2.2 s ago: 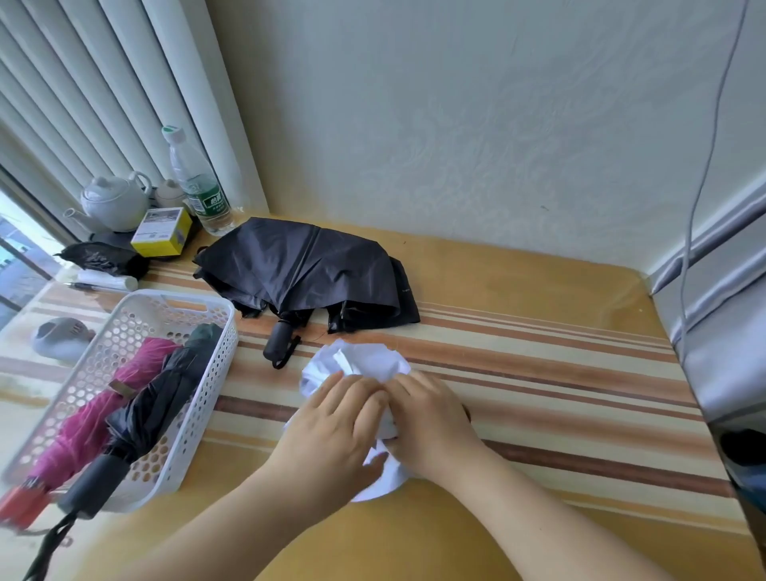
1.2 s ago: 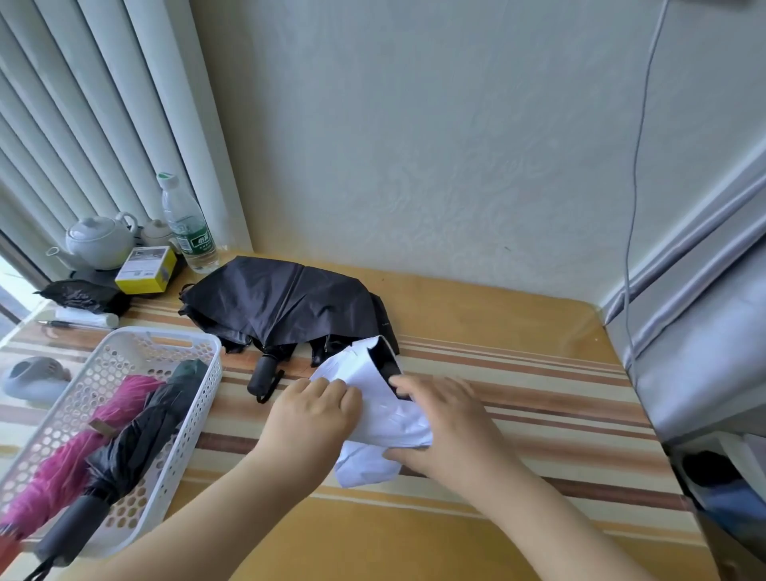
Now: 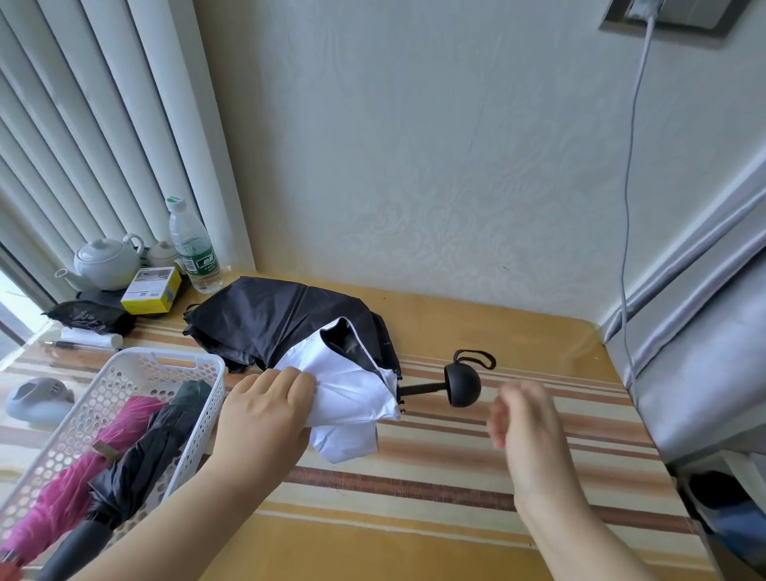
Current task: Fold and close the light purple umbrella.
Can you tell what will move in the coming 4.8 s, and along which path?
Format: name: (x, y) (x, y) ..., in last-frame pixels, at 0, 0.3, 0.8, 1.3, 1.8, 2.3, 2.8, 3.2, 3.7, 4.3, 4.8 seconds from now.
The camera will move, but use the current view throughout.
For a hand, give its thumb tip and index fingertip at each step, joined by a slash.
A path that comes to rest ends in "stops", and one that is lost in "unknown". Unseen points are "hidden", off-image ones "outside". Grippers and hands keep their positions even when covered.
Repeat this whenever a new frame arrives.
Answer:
light purple umbrella: (345, 395) (355, 403) (361, 412) (369, 412) (355, 368) (348, 358) (353, 344) (363, 340) (360, 328) (354, 321) (352, 307)
left hand: (273, 428)/(292, 408) (289, 394)/(306, 403) (290, 409)/(314, 409) (341, 399)/(323, 388) (376, 389)/(368, 401) (357, 381)/(360, 384) (363, 372)/(376, 373) (376, 367)/(402, 369) (370, 354)/(395, 355) (370, 336)/(391, 344) (373, 336)/(383, 325)
right hand: (503, 375)/(490, 392) (380, 442)/(404, 358) (378, 437)/(385, 400) (398, 415)/(422, 411) (359, 442)/(363, 414) (369, 443)/(356, 418) (365, 427)/(375, 393) (361, 440)/(394, 411) (360, 437)/(388, 409) (374, 441)/(400, 408) (359, 425)/(386, 401)

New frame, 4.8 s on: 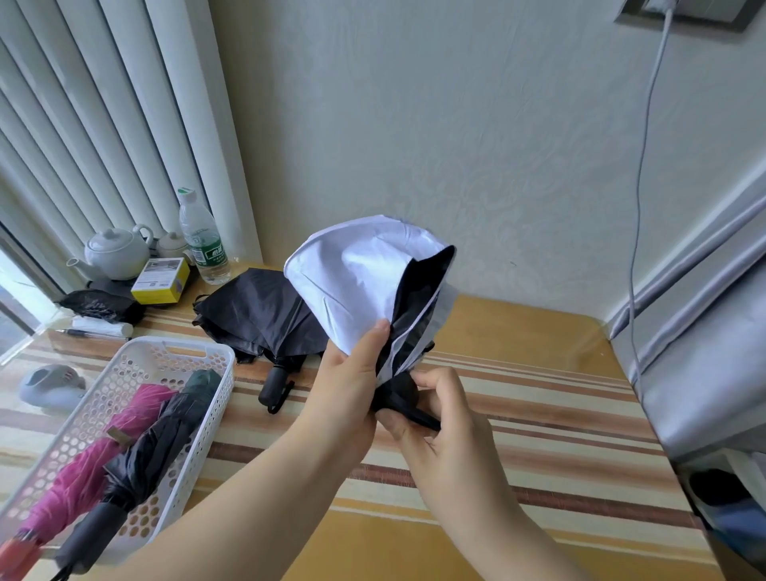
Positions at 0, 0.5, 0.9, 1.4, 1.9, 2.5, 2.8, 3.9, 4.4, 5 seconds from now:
light purple umbrella: (367, 297) (366, 346) (379, 363) (403, 409) (389, 381) (374, 354) (355, 356) (327, 339) (327, 333) (333, 336)
left hand: (387, 326)/(396, 317) (406, 387)/(411, 349) (387, 394)/(378, 382) (333, 445)/(365, 419) (358, 407)/(352, 395) (386, 410)/(374, 401) (355, 389)/(346, 381) (340, 374)/(331, 354) (326, 379)/(332, 359) (311, 396)/(332, 364)
right hand: (374, 413)/(401, 390) (377, 345)/(376, 307) (405, 361)/(417, 333) (456, 445)/(427, 419) (442, 384)/(451, 346) (382, 379)/(375, 361) (447, 373)/(471, 353) (411, 340)/(410, 340) (423, 352)/(446, 360) (446, 352)/(461, 375)

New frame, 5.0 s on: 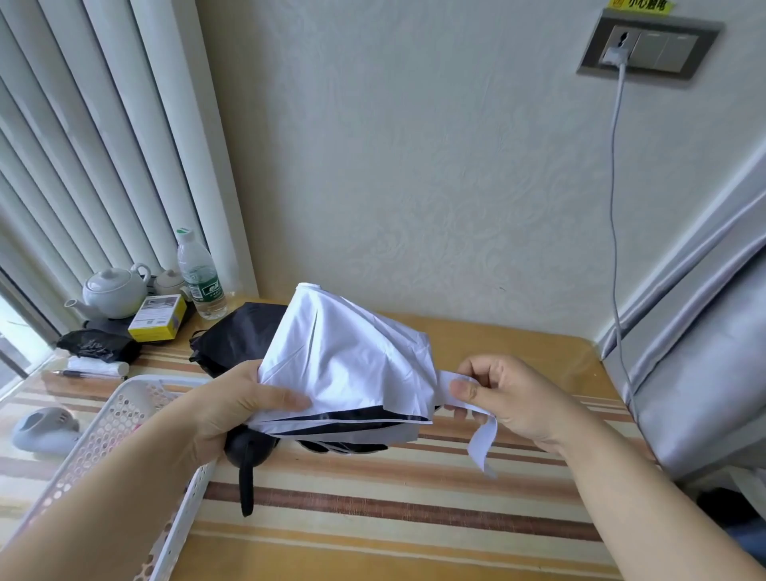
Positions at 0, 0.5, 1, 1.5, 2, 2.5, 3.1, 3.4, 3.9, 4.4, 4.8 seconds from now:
light purple umbrella: (329, 371) (350, 388) (381, 438) (375, 450) (403, 432) (390, 452) (396, 454) (396, 460) (400, 485) (400, 484) (398, 479)
left hand: (308, 432)/(329, 398) (348, 439)/(366, 398) (355, 520)/(374, 466) (345, 499)/(373, 454) (406, 447)/(394, 409) (375, 453)/(368, 426) (346, 461)/(355, 436) (364, 446)/(376, 434) (354, 446)/(364, 465) (331, 482)/(352, 484) (400, 480)/(390, 447)
right hand: (438, 382)/(453, 405) (482, 340)/(399, 376) (411, 339)/(378, 329) (401, 462)/(396, 386) (395, 436)/(426, 351) (391, 489)/(390, 414) (432, 444)/(429, 441) (461, 497)/(422, 462) (433, 523)/(416, 475) (402, 496)/(414, 472) (412, 462)/(403, 440)

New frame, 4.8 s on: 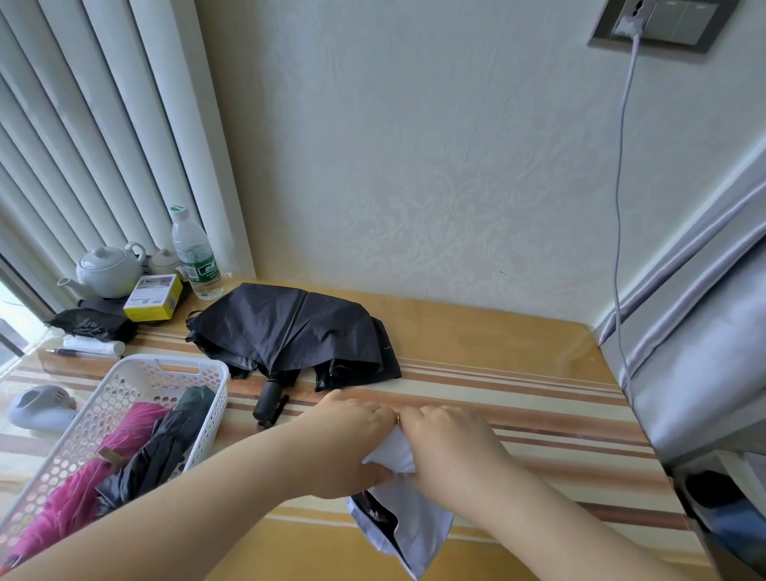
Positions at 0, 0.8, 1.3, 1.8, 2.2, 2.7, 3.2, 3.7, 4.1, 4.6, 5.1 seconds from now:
light purple umbrella: (395, 458) (394, 433) (387, 415) (397, 406) (408, 404) (406, 408) (435, 396) (421, 402) (414, 396) (385, 374) (361, 361)
left hand: (397, 459)/(387, 427) (392, 454)/(388, 416) (390, 413)/(375, 392) (399, 402)/(388, 382) (404, 399)/(389, 369) (419, 417)/(405, 341) (390, 468)/(413, 357) (436, 425)/(436, 391) (426, 412)/(417, 397) (400, 405)/(408, 385) (364, 386)/(371, 382)
right hand: (409, 441)/(401, 420) (407, 461)/(400, 416) (418, 446)/(422, 410) (446, 432)/(442, 398) (442, 426)/(430, 407) (456, 422)/(435, 396) (422, 366)/(422, 381) (432, 420)/(425, 391) (438, 411)/(443, 409) (437, 401)/(480, 393) (445, 397)/(466, 426)

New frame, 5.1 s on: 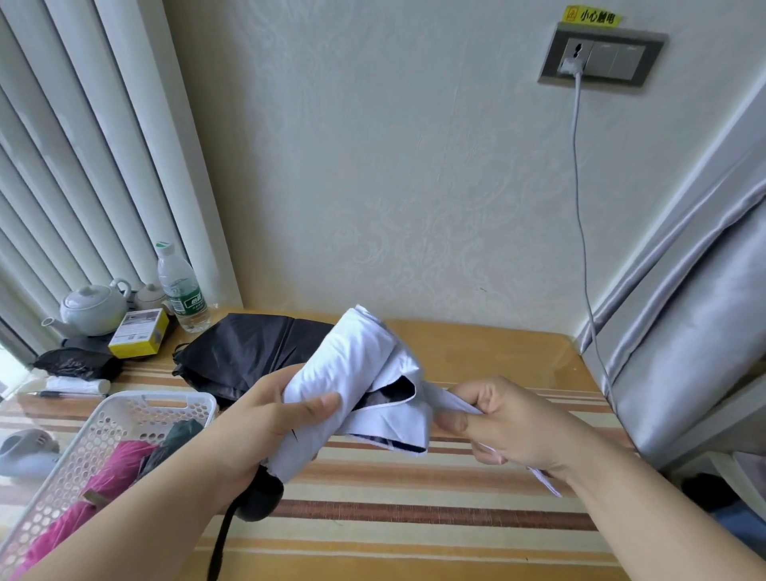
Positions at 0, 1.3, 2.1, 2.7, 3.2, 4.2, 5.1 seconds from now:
light purple umbrella: (341, 383) (400, 430) (387, 432) (366, 384) (364, 384) (345, 382) (358, 392)
left hand: (343, 407)/(351, 403) (392, 448)/(377, 423) (385, 465)/(405, 367) (377, 381)/(394, 356) (370, 357)/(391, 341) (362, 358)/(370, 368) (384, 379)/(392, 364)
right hand: (422, 413)/(445, 440) (393, 374)/(381, 399) (432, 389)/(384, 393) (403, 390)/(403, 417) (388, 374)/(396, 387) (403, 360)/(422, 397) (402, 365)/(401, 394)

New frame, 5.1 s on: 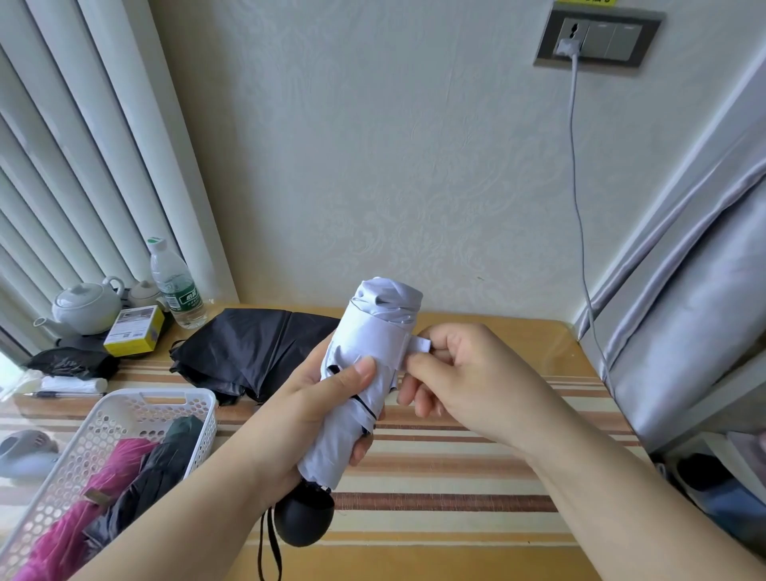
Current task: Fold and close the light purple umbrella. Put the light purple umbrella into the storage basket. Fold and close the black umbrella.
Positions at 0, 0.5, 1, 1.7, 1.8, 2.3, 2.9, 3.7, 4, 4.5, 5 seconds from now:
light purple umbrella: (359, 383) (371, 387) (400, 371) (406, 351) (371, 364) (60, 457) (122, 454) stops
loose black umbrella: (254, 350) (254, 350) (254, 350) (254, 350) (254, 350) (254, 350) (254, 350) (254, 350) (258, 280) (270, 285) (327, 270)
left hand: (386, 369)/(393, 354) (382, 363)/(376, 306) (411, 397)/(405, 443) (378, 445)/(385, 425) (346, 456)/(352, 430) (21, 519)/(15, 542) (83, 494)/(78, 496) (278, 366)/(249, 351) (297, 375)/(261, 375) (300, 383)/(288, 381) (357, 364)/(357, 362)
right hand: (403, 356)/(403, 384) (376, 336)/(385, 380) (381, 336)/(385, 328) (384, 325)/(395, 313) (347, 336)/(360, 319) (188, 428)/(182, 453) (247, 435)/(244, 448) (315, 369)/(322, 352) (304, 377)/(307, 370) (313, 371)/(301, 377) (339, 339)/(335, 361)

